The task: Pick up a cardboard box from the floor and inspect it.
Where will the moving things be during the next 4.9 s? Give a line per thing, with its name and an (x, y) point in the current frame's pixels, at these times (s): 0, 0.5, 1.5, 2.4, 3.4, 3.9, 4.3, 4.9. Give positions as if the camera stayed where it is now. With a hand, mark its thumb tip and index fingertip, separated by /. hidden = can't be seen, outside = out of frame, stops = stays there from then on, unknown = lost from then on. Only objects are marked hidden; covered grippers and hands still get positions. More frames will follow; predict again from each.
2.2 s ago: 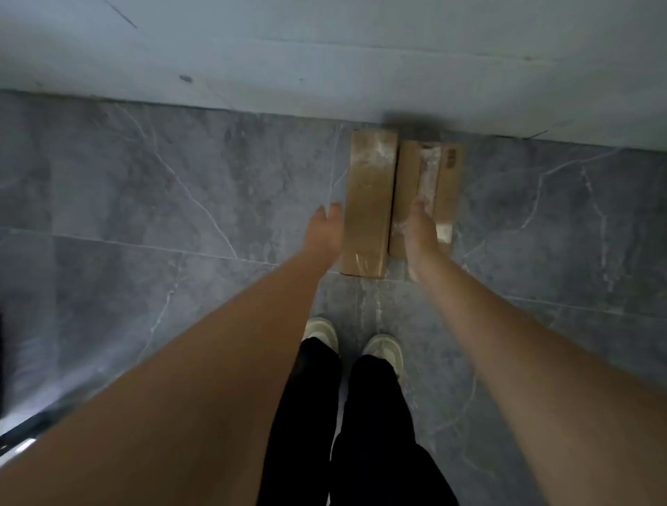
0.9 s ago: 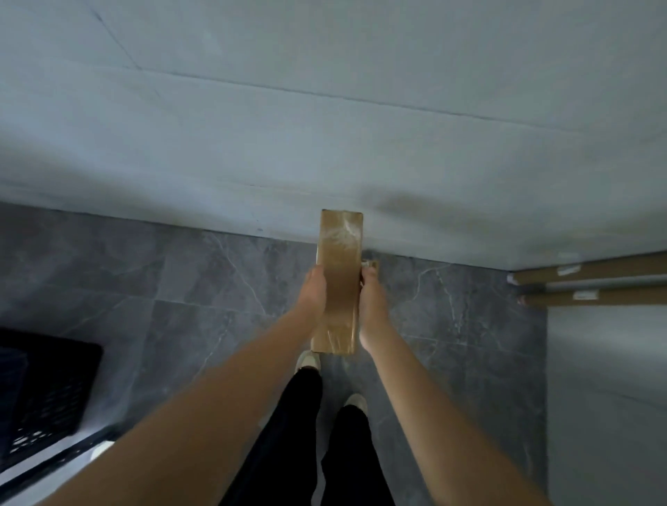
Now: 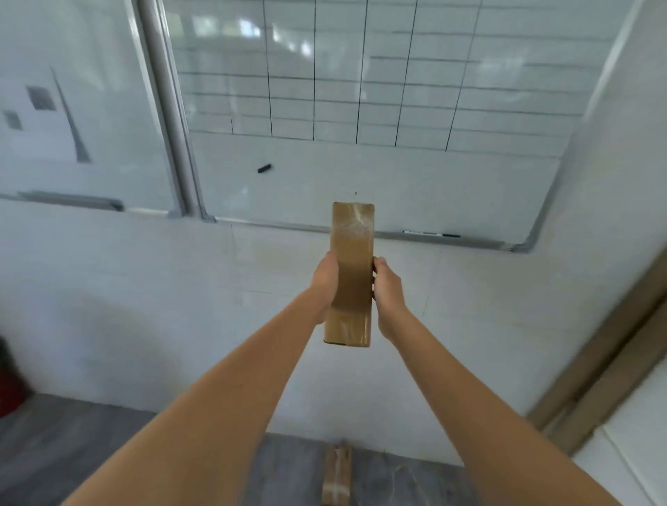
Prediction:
long cardboard box with green note: (350, 274) (376, 189) (402, 159) (377, 158) (414, 162) (419, 179) (420, 183) (424, 200)
left hand: (333, 255)/(358, 268) (413, 164)/(354, 162) (360, 126)/(379, 144) (342, 132)/(361, 160) (400, 104)/(402, 112) (394, 140)/(408, 153) (420, 142)/(396, 162) (408, 171)/(409, 181)
right hand: (378, 263)/(356, 271) (423, 168)/(392, 180) (434, 150)/(416, 170) (411, 145)/(409, 171) (442, 138)/(407, 151) (439, 152)/(457, 168) (454, 169)/(465, 167) (459, 164)/(436, 179)

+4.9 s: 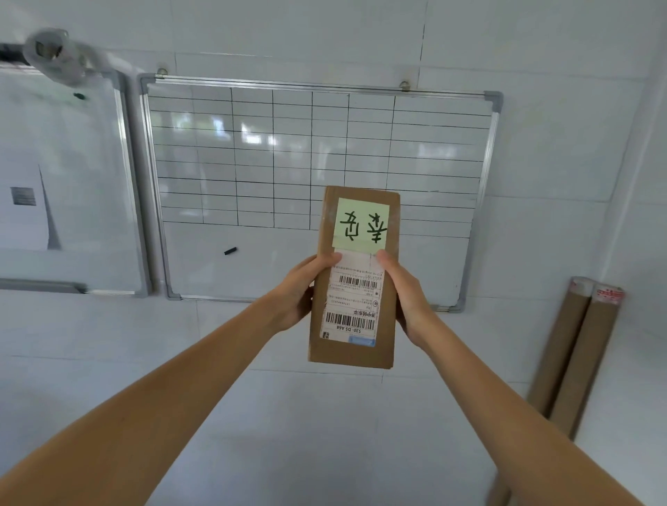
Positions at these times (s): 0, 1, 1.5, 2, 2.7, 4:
long cardboard box with green note: (355, 278) (374, 259) (349, 280) (355, 219) (371, 248) (327, 232)
left hand: (340, 258)/(345, 263) (321, 268)/(327, 276) (295, 262)/(298, 267) (357, 235)/(310, 235) (363, 260)/(347, 252) (300, 207)/(315, 205)
right hand: (375, 253)/(364, 262) (409, 251)/(406, 256) (390, 291)/(392, 275) (371, 252)/(381, 260) (407, 223)/(408, 219) (356, 213)/(343, 216)

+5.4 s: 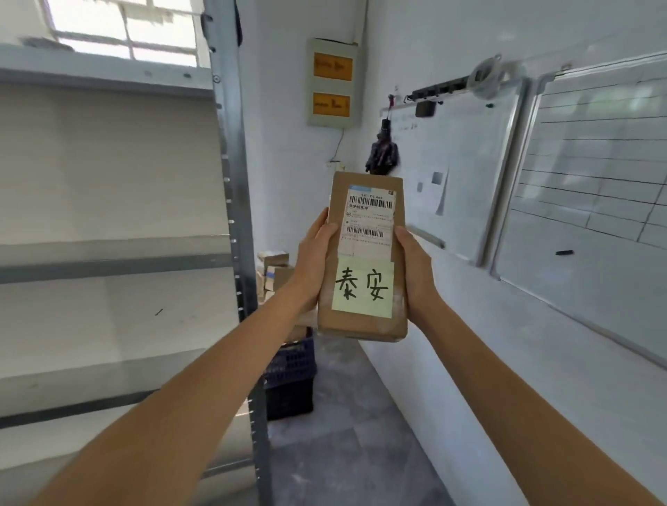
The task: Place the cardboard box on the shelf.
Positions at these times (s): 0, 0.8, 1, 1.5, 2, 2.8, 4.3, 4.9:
long cardboard box with green note: (364, 256) (105, 273) (62, 262) outside outside outside hidden hidden
left hand: (337, 226)/(343, 214) (55, 243)/(76, 238) (8, 235)/(27, 231) outside outside outside unknown
right hand: (394, 229)/(378, 235) (136, 242)/(123, 248) (90, 231)/(75, 239) outside outside outside unknown

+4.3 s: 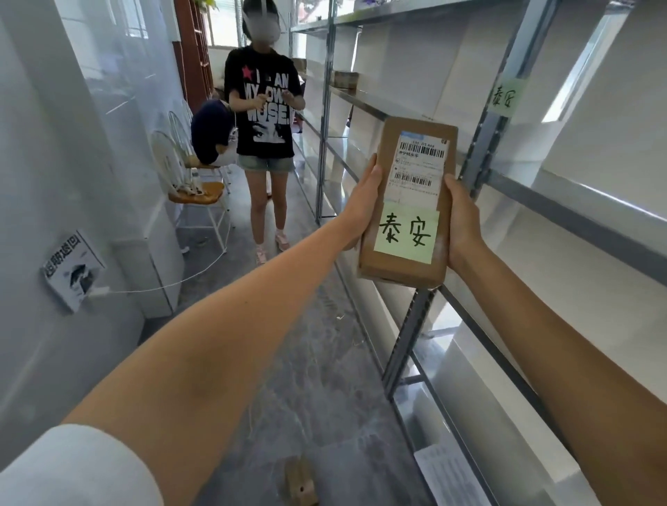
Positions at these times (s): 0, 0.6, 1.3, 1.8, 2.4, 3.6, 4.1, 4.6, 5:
long cardboard box with green note: (409, 202) (398, 173) (442, 165) (467, 154) (519, 138) (587, 178) (589, 178) (581, 168) (553, 157)
left hand: (378, 170)/(383, 169) (383, 146)/(394, 148) (440, 136)/(461, 130) (435, 165)/(456, 166) (479, 106)/(486, 132) (548, 142)/(553, 155) (547, 145)/(538, 151) (537, 149)/(527, 141) (517, 151)/(513, 127)
right hand: (443, 179)/(425, 187) (427, 155)/(423, 163) (476, 142)/(484, 155) (511, 142)/(514, 156) (574, 142)/(631, 152) (652, 180)/outside (650, 183)/(660, 203) (620, 182)/outside (580, 168)/(640, 162)

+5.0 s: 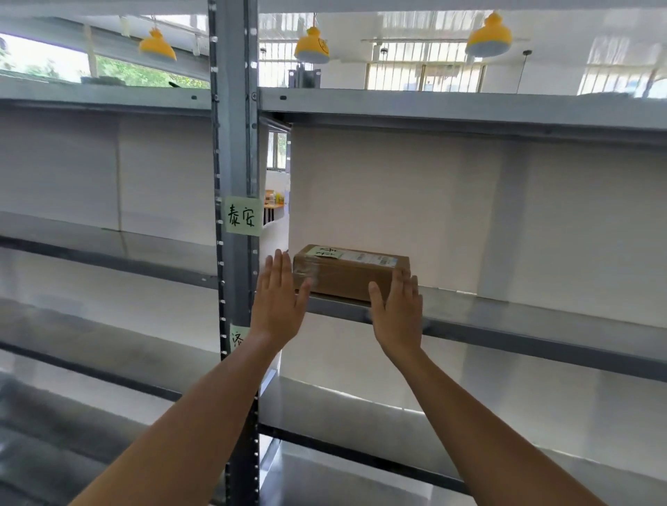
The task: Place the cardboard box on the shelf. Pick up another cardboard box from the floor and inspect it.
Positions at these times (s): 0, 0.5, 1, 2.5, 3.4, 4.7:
left hand: (308, 278)/(282, 251) (320, 307)/(299, 254) (543, 357)/(513, 281) unknown
right hand: (372, 281)/(400, 262) (366, 310)/(402, 268) (572, 363)/(626, 314) unknown

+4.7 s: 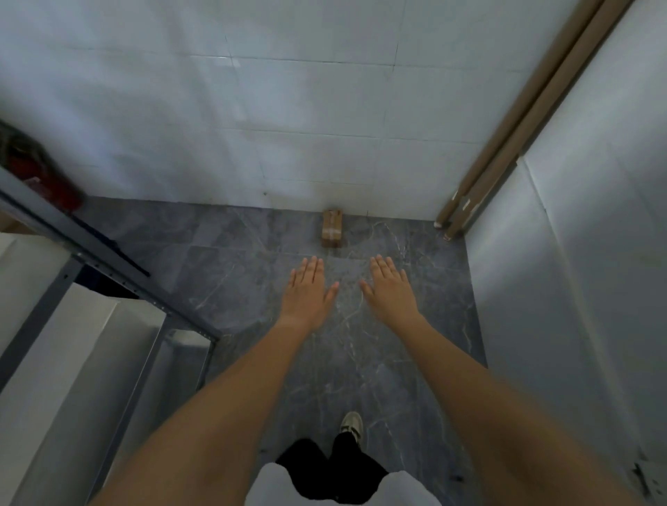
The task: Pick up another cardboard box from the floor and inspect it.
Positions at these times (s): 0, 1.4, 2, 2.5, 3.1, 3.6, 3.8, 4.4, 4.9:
small cardboard box with taped seam: (331, 228) (331, 228) (331, 228) (331, 228) (330, 211) (322, 132) (320, 122) outside outside
left hand: (334, 281)/(316, 257) (322, 171)/(313, 169) (316, 195)/(311, 199) (320, 220)/(315, 222) (321, 195)/(323, 203) (312, 111)/(311, 123) (307, 102)/(308, 112) outside outside
right hand: (363, 278)/(375, 256) (350, 175)/(359, 173) (344, 203)/(351, 207) (342, 221)/(348, 226) (337, 195)/(338, 203) (329, 111)/(327, 121) (327, 98)/(326, 108) outside outside

